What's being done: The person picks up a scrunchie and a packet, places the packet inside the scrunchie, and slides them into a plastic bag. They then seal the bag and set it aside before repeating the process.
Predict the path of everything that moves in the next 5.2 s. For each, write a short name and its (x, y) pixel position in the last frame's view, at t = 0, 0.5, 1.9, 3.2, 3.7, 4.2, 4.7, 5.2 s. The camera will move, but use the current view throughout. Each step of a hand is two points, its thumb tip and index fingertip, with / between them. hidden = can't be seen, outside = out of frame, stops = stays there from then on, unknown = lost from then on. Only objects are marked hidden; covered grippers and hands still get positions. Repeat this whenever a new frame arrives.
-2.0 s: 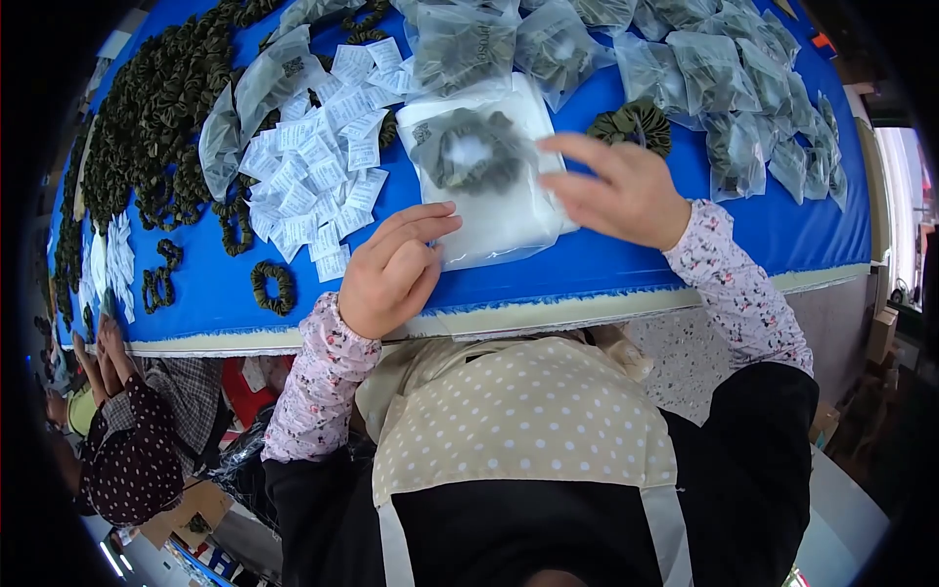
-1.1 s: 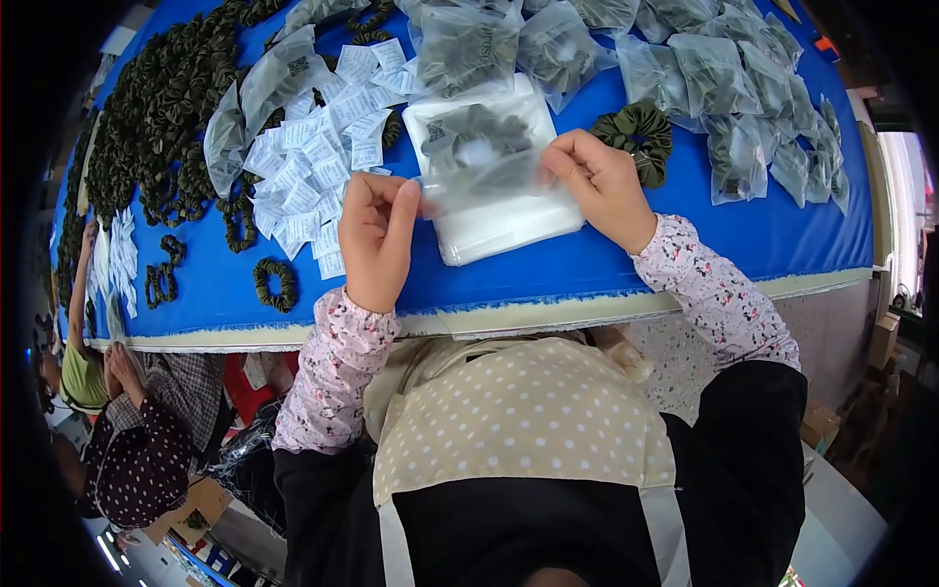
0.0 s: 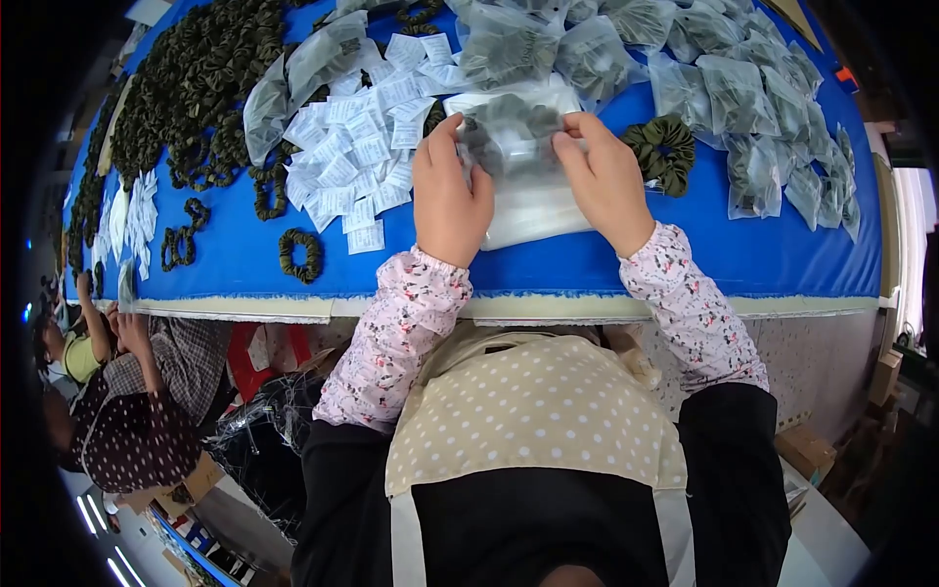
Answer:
thin olive scrunchie: (268, 191) (268, 191) (272, 193) (240, 222) (244, 223) (242, 202) (478, 144) (534, 187)
small white packet: hidden hidden (279, 198) (256, 229) (263, 227) (268, 211) (376, 201) (541, 205)
large olive scrunchie: hidden hidden hidden hidden hidden hidden (523, 176) (558, 184)
left hand: (467, 170)/(461, 122) (458, 173)/(442, 121) (266, 202)/(255, 206) (237, 232)/(247, 218) (242, 228)/(247, 223) (252, 208)/(255, 201) (475, 179)/(466, 157) (545, 214)/(538, 167)
right hand: (556, 141)/(568, 122) (578, 149)/(562, 138) (303, 213)/(302, 212) (265, 151)/(250, 147) (305, 18)/(302, 21) outside (531, 194)/(523, 184) (570, 201)/(551, 199)

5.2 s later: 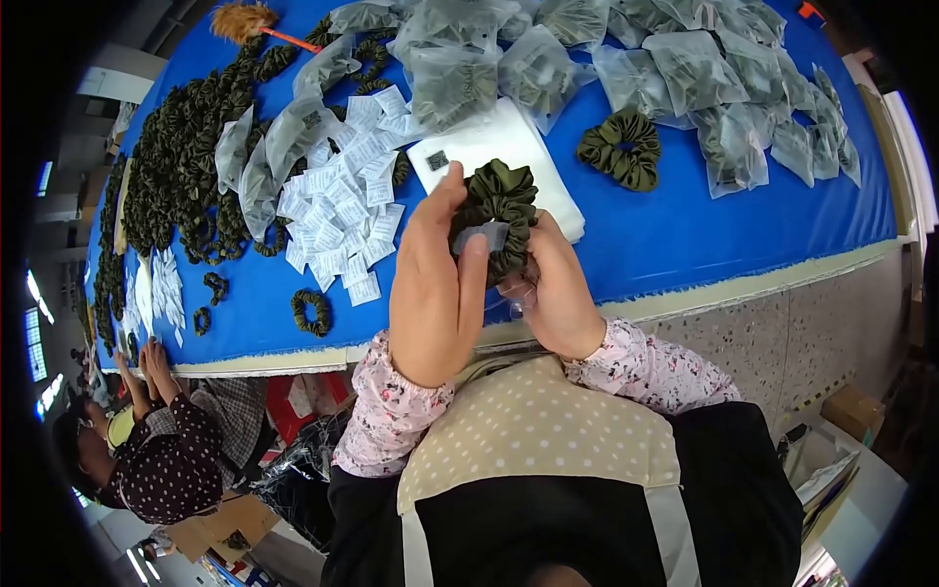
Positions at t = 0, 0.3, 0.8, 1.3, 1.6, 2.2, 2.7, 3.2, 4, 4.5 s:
thin olive scrunchie: (481, 220) (484, 223) (565, 249) (584, 268) (530, 280) (540, 258) hidden hidden hidden hidden
small white packet: (483, 238) (488, 235) (571, 254) (589, 275) (530, 286) (518, 235) hidden hidden hidden hidden
large olive scrunchie: (502, 213) (498, 223) (572, 244) (590, 264) (535, 278) (540, 256) (478, 205) hidden hidden hidden
frosted plastic bag: (491, 150) (491, 150) (491, 150) (491, 150) (487, 181) (474, 184) (450, 201) (442, 213) (474, 193) (481, 200)
left hand: (488, 245)/(473, 204) (475, 232)/(468, 185) (485, 236)/(483, 192) (482, 255)/(491, 228) (473, 254)/(485, 209) (492, 277)/(508, 225) (490, 274)/(498, 221) (474, 299)/(482, 263) (455, 227)/(456, 215) (467, 280)/(444, 246)
right hand: (520, 226)/(505, 226) (523, 235)/(505, 227) (582, 253)/(578, 214) (601, 269)/(595, 236) (547, 268)/(538, 262) (538, 225)/(532, 241) (517, 225)/(501, 231) (514, 232)/(507, 230) (526, 247)/(540, 246) (510, 273)/(512, 270)

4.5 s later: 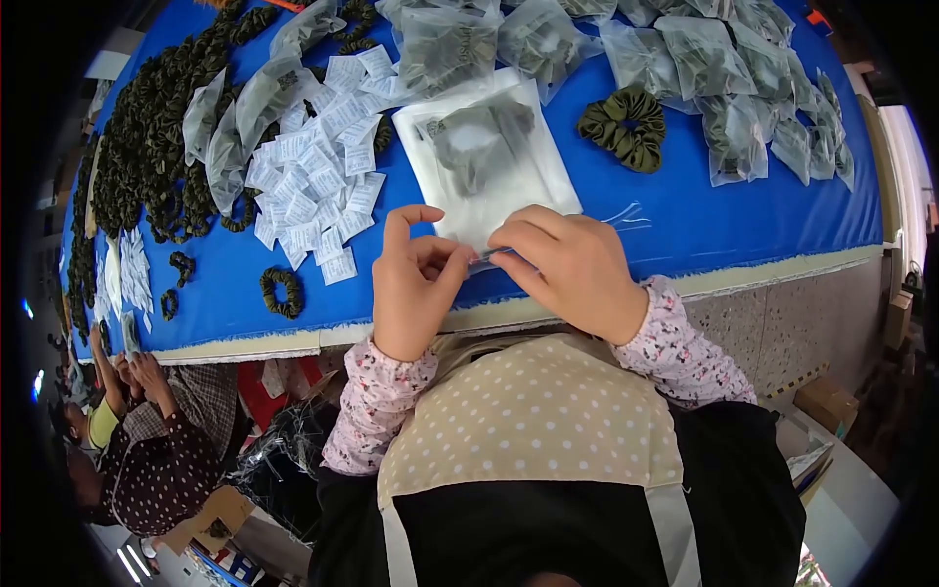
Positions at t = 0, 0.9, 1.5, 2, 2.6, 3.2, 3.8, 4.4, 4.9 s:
frosted plastic bag: (481, 169) (479, 163) (477, 168) (474, 165) (487, 181) (487, 169) (487, 167) (479, 152) (484, 144)
left hand: (461, 257)/(436, 218) (452, 251)/(420, 213) (455, 250)/(424, 213) (445, 250)/(418, 211) (424, 247)/(416, 222) (459, 253)/(456, 251) (446, 244)/(438, 243) (441, 184)/(429, 191) (448, 175)/(428, 163)
right hand: (510, 251)/(514, 248) (477, 274)/(484, 265) (476, 270)/(483, 259) (479, 277)/(486, 271) (793, 158)/(799, 146) (584, 212)/(566, 208) (568, 214)/(568, 211) (544, 159)/(553, 162) (534, 136)/(538, 119)

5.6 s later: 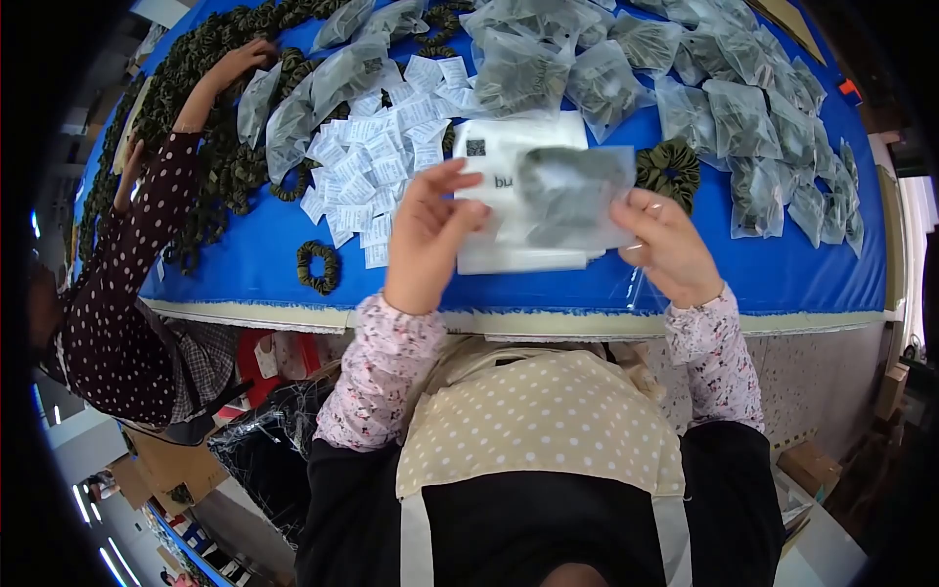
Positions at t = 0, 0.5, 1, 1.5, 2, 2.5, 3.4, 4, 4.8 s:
thin olive scrunchie: (318, 266) (318, 266) (325, 269) (331, 272) (351, 224) (390, 241) (576, 295) (577, 305) (550, 286)
large olive scrunchie: (668, 175) (668, 175) (658, 173) (658, 179) (657, 181) (655, 207) (582, 299) (573, 310) (551, 291)
small white packet: hidden hidden hidden hidden hidden hidden (570, 308) (577, 304) (541, 284)
frosted plastic bag: (506, 191) (506, 191) (506, 191) (506, 191) (506, 191) (506, 191) (506, 191) (506, 191) (532, 189)
left hand: (475, 209)/(459, 167) (384, 189)/(369, 156) (359, 192)/(345, 157) (319, 268)/(308, 249) (352, 222)/(336, 207) (394, 252)/(373, 221) (562, 314)/(563, 246) (488, 257)/(491, 234) (506, 278)/(541, 225)
right hand: (618, 202)/(611, 209) (633, 153)/(638, 126) (656, 204)/(669, 176) (654, 205)/(666, 179) (655, 205)/(667, 182) (680, 211)/(666, 177) (578, 317)/(558, 275) (573, 318)/(565, 279) (549, 284)/(533, 276)

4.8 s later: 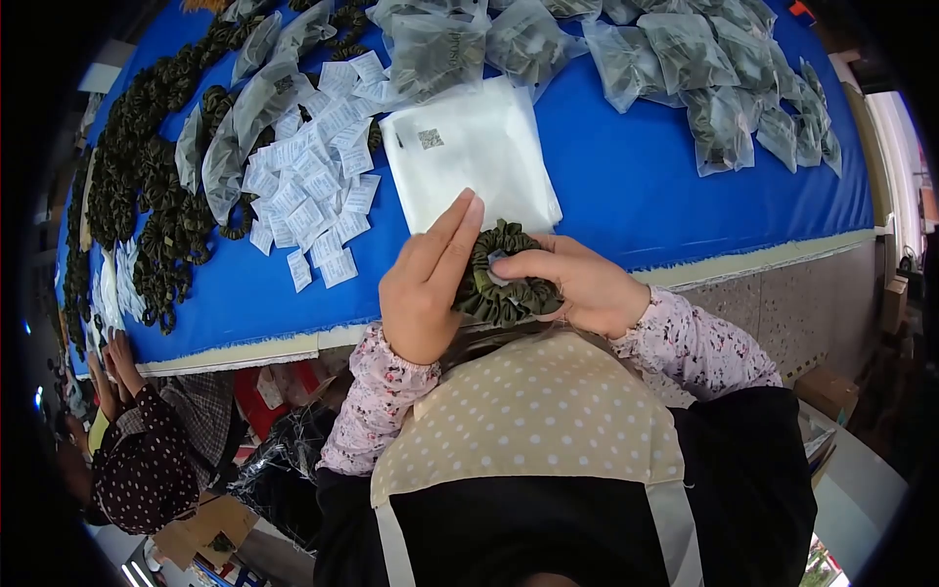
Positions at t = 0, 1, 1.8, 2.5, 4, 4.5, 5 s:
large olive scrunchie: (508, 274) (469, 204) hidden hidden hidden hidden hidden
frosted plastic bag: (469, 169) (453, 176) (487, 180) (492, 178) (465, 180) stops
clear adhesive backing strips: hidden hidden hidden (633, 212) (502, 274) (767, 180) (584, 175)
left hand: (461, 269)/(482, 208) (460, 256)/(454, 205) (460, 189)/(458, 178) (466, 266)/(437, 240) (459, 256)/(421, 214) (426, 252)/(398, 218) (437, 269)/(433, 259)
right hand: (504, 268)/(488, 262) (521, 236)/(526, 242) (535, 254)/(556, 266) (642, 193)/(657, 197) (489, 282)/(486, 280) (807, 159)/(799, 146) (598, 192)/(588, 172)

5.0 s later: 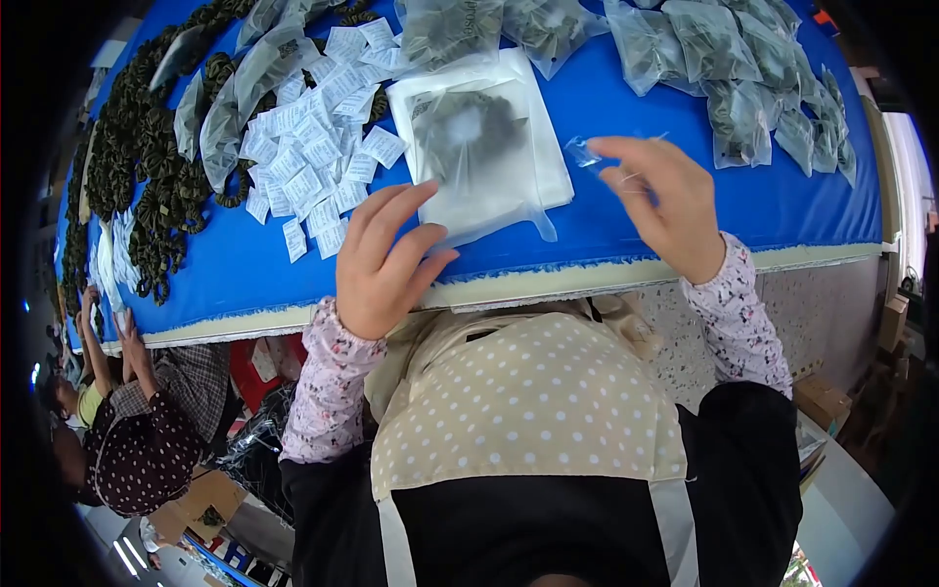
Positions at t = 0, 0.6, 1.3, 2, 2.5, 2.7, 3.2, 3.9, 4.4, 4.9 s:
frosted plastic bag: (477, 158) (471, 159) (477, 145) (473, 145) (498, 157) (495, 161) hidden hidden hidden hidden
clear adhesive backing strips: (602, 154) (628, 144) (627, 138) (628, 161) (579, 231) (581, 228) (720, 98) (434, 212) (307, 362) hidden
left hand: (440, 243)/(436, 232) (442, 238)/(435, 239) (443, 195)/(430, 197) (435, 167)/(412, 135) (438, 182)/(391, 128) (441, 181)/(408, 130) (256, 151)/(239, 139) (483, 230)/(403, 148) (283, 371)/(274, 364) (288, 475)/(273, 465)
right hand: (615, 173)/(607, 151) (562, 203)/(541, 205) (552, 174)/(563, 175) (528, 136)/(538, 120) (552, 165)/(537, 152) (558, 181)/(535, 164) (786, 46)/outside (514, 84)/(386, 93) (318, 254)/(287, 291) (338, 286)/(297, 318)

